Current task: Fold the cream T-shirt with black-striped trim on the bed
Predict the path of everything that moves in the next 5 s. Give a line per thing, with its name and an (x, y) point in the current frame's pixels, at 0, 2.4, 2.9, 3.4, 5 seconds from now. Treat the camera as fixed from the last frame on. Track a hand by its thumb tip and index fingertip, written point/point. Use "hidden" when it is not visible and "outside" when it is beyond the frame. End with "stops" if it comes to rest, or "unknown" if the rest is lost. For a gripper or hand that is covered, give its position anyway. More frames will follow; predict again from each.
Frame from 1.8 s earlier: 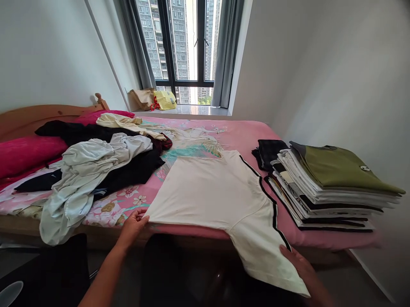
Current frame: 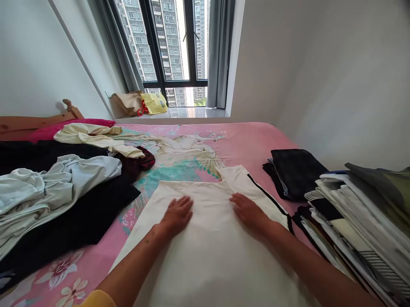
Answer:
cream T-shirt with black-striped trim: (210, 239) (209, 243) (209, 243) (213, 247) (215, 251)
left hand: (187, 211)/(189, 200) outside outside unknown
right hand: (239, 207)/(234, 199) outside outside outside unknown

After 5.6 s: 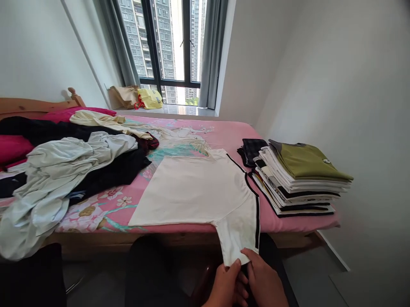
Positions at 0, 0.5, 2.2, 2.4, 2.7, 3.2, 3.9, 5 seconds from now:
cream T-shirt with black-striped trim: (201, 190) (200, 192) (201, 174) (201, 177) (202, 177) (201, 177) (205, 177) (201, 175)
left hand: (242, 257)/(248, 277) (145, 230)/(151, 219) unknown

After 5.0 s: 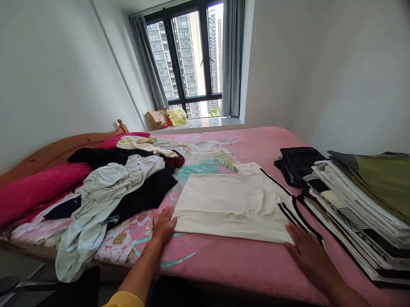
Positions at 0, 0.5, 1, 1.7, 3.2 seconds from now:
left hand: (172, 217)/(171, 208) (184, 216)/(190, 209) (185, 222)/(186, 209) (207, 222)/(203, 207) (243, 198)/(245, 199)
right hand: (286, 244)/(286, 226) (265, 234)/(263, 221) (276, 225)/(275, 213) (293, 236)/(287, 219) (295, 233)/(289, 216)

